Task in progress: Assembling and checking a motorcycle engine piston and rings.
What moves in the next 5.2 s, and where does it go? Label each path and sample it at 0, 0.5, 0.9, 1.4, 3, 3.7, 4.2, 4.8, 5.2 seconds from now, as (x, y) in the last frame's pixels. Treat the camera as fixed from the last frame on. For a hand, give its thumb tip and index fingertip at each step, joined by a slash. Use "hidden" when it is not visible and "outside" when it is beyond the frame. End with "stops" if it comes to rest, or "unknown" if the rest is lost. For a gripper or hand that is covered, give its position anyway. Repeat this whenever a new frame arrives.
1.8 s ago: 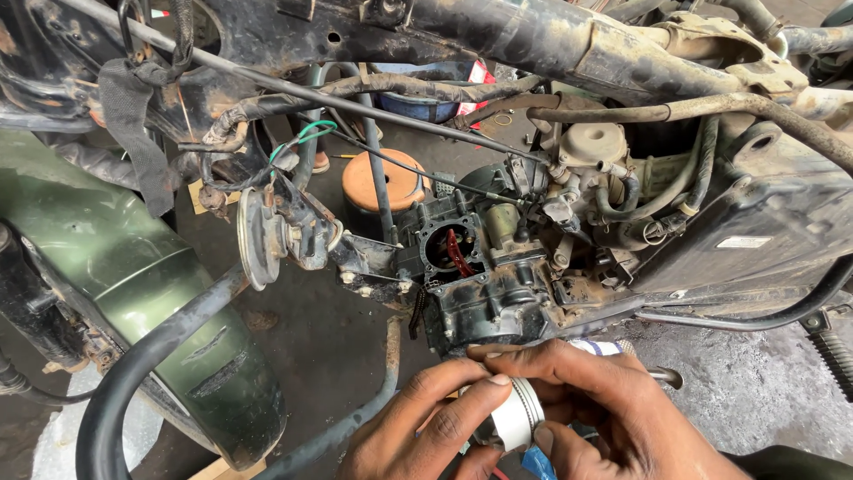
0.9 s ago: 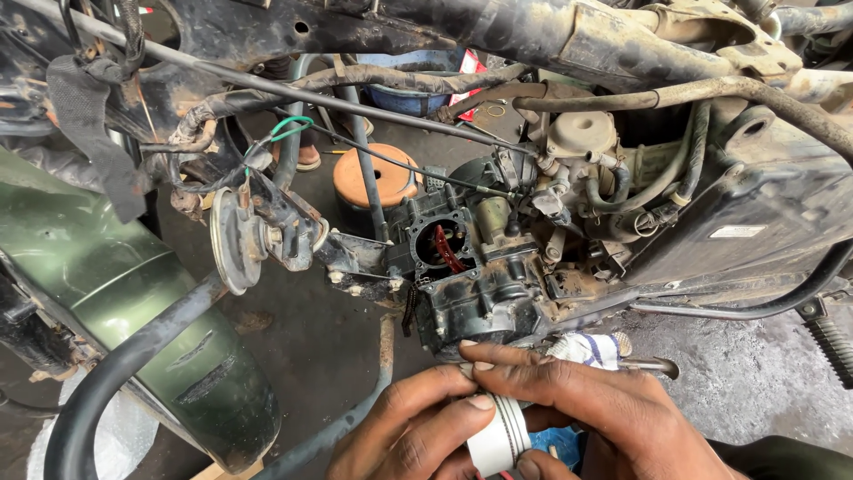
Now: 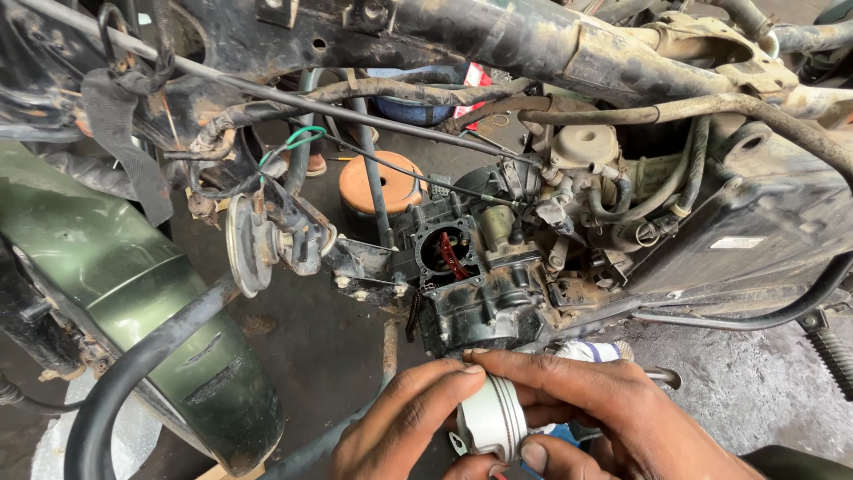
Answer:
silver piston with rings: (490, 416) (485, 411) (484, 401) (480, 398) hidden (494, 358) (521, 392) (511, 399) (518, 405)
left hand: (485, 453)/(474, 373) (482, 447)/(468, 363) (488, 447)/(469, 355) (487, 445)/(461, 349) unknown
right hand: (532, 443)/(480, 358) (524, 431)/(496, 360) (526, 419)/(492, 350) (524, 390)/(491, 346) unknown

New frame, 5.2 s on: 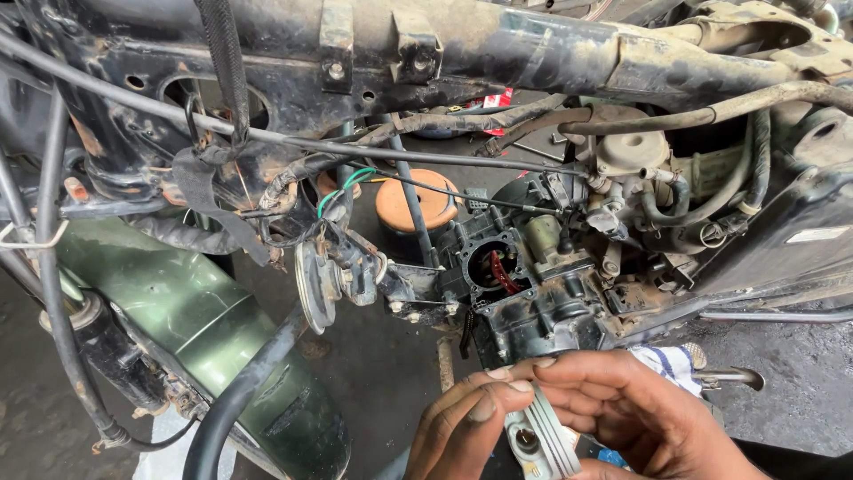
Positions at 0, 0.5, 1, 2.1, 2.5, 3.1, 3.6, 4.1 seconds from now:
silver piston with rings: (537, 435) (543, 439) (514, 404) (526, 400) (523, 394) (528, 407) (531, 416) (528, 420)
left hand: (516, 445)/(489, 379) (521, 454)/(501, 392) (495, 406)/(481, 367) (508, 407)/(508, 371) (537, 418)/(501, 355) (523, 443)/(497, 362) (529, 427)/(507, 384) (517, 415)/(516, 386)
right hand: (577, 463)/(550, 367) (584, 469)/(553, 372) (542, 449)/(512, 372) (564, 423)/(530, 385) (559, 404)/(535, 405) (579, 409)/(537, 381) (573, 442)/(529, 390) (565, 450)/(528, 387)

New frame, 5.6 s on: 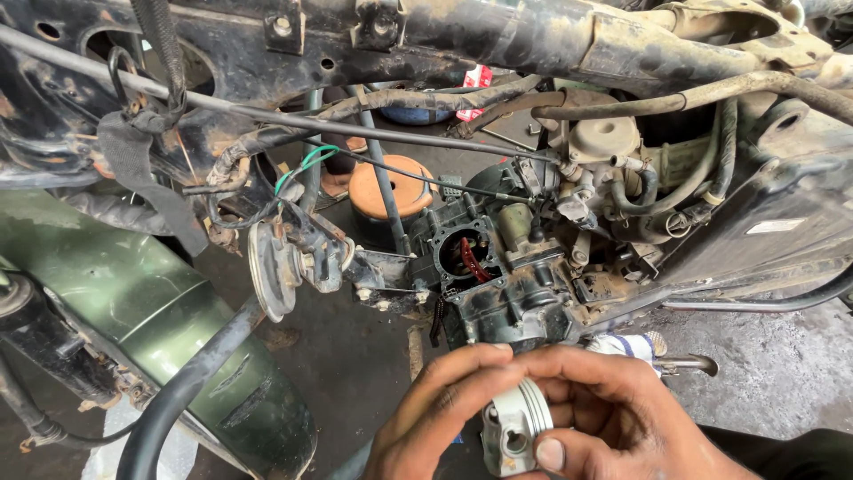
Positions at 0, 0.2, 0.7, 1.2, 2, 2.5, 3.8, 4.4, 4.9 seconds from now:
left hand: (504, 444)/(508, 370) (506, 445)/(506, 388) (514, 451)/(517, 408) (519, 452)/(510, 406) (526, 457)/(517, 415) (518, 457)/(510, 426) outside/(535, 409) outside/(529, 402) (540, 474)/(533, 406)
right hand: (544, 438)/(510, 378) (543, 449)/(505, 385) (538, 466)/(504, 387) (540, 471)/(509, 386) (537, 456)/(515, 382) (571, 412)/(516, 393) (550, 423)/(517, 383) (555, 434)/(519, 385) (555, 429)/(518, 383)

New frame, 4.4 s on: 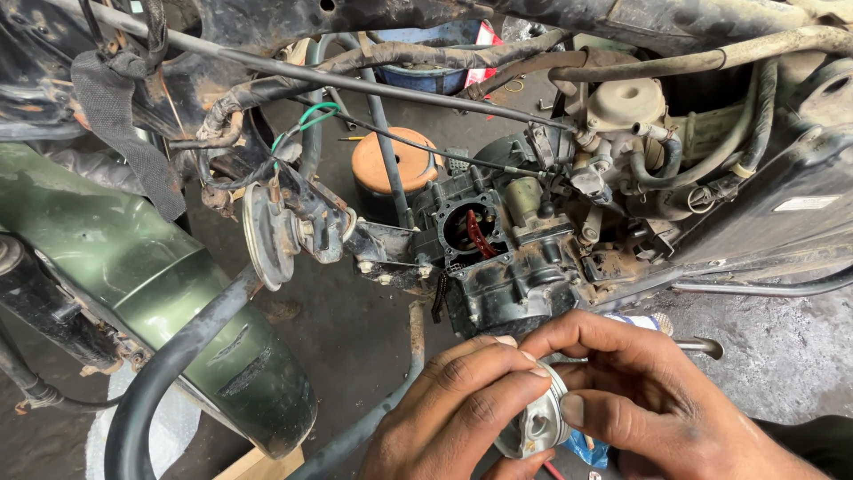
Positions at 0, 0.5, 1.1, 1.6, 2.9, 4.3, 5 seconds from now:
silver piston with rings: (534, 413) (536, 410) (537, 409) (536, 409) (526, 422) (547, 445) (552, 449)
left hand: (549, 458)/(542, 377) (549, 452)/(546, 382) (551, 449)/(549, 380) (553, 452)/(549, 384) (500, 434)/(512, 373) (506, 451)/(534, 412) (508, 455)/(535, 418)
right hand: (566, 411)/(528, 361) (567, 407)/(528, 359) (567, 404)/(525, 356) (565, 406)/(529, 355) (568, 407)/(543, 377) (601, 474)/(583, 448) (590, 467)/(586, 437)

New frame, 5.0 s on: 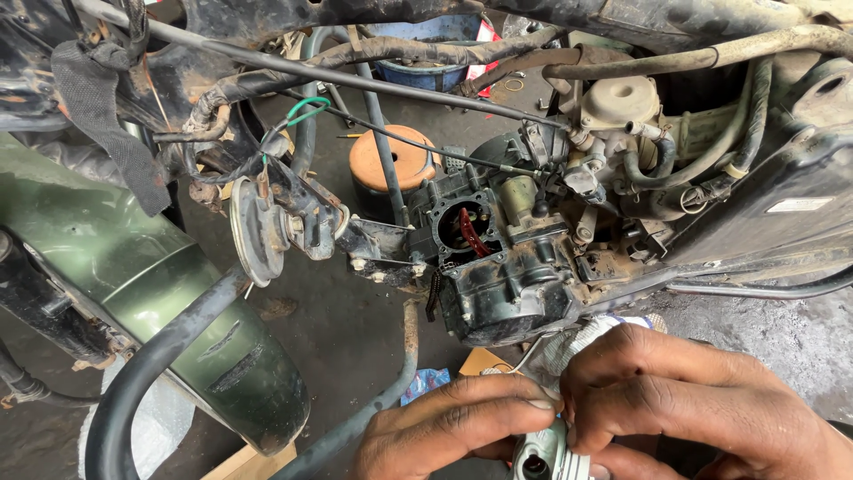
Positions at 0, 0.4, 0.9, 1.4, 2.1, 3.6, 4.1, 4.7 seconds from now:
silver piston with rings: (552, 452) (553, 453) (572, 466) (537, 426) (519, 401) (525, 420) (528, 427) (533, 431)
left hand: (507, 458)/(535, 420) (521, 466)/(547, 404) outside/(565, 436) (514, 441)/(511, 370) (501, 417)/(455, 295) (520, 441)/(492, 340) (527, 457)/(504, 353) (515, 464)/(493, 367)
right hand: (590, 470)/(586, 440) (588, 465)/(581, 438) (602, 471)/(597, 451) (579, 422)/(569, 395) (545, 467)/(534, 405) (546, 473)/(552, 409) (540, 469)/(556, 411) (545, 457)/(580, 398)

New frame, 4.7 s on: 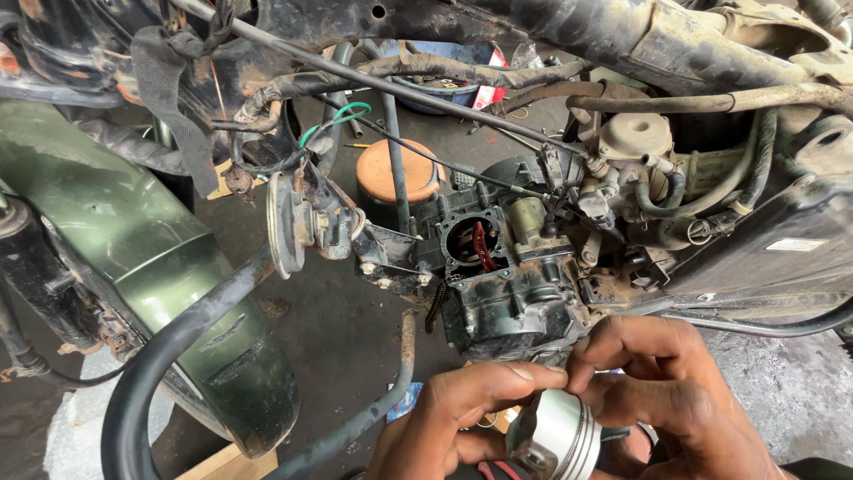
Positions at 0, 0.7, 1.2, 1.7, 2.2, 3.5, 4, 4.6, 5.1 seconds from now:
silver piston with rings: (553, 435) (555, 431) (557, 432) (555, 430) (549, 415) (525, 414) (520, 414) (530, 400) (525, 409)
left hand: (535, 466)/(514, 372) (519, 447)/(506, 370) (522, 458)/(508, 368) (513, 446)/(507, 369) (515, 433)/(529, 371) (518, 422)/(494, 323) (522, 423)/(489, 320) (512, 411)/(520, 348) (532, 429)/(503, 344)
right hand: (562, 462)/(603, 405) (590, 446)/(591, 411) (590, 450)/(592, 410) (595, 442)/(585, 412) (621, 425)/(584, 389) (555, 454)/(550, 392) (553, 459)/(544, 388) (565, 464)/(547, 366) (548, 459)/(548, 382)

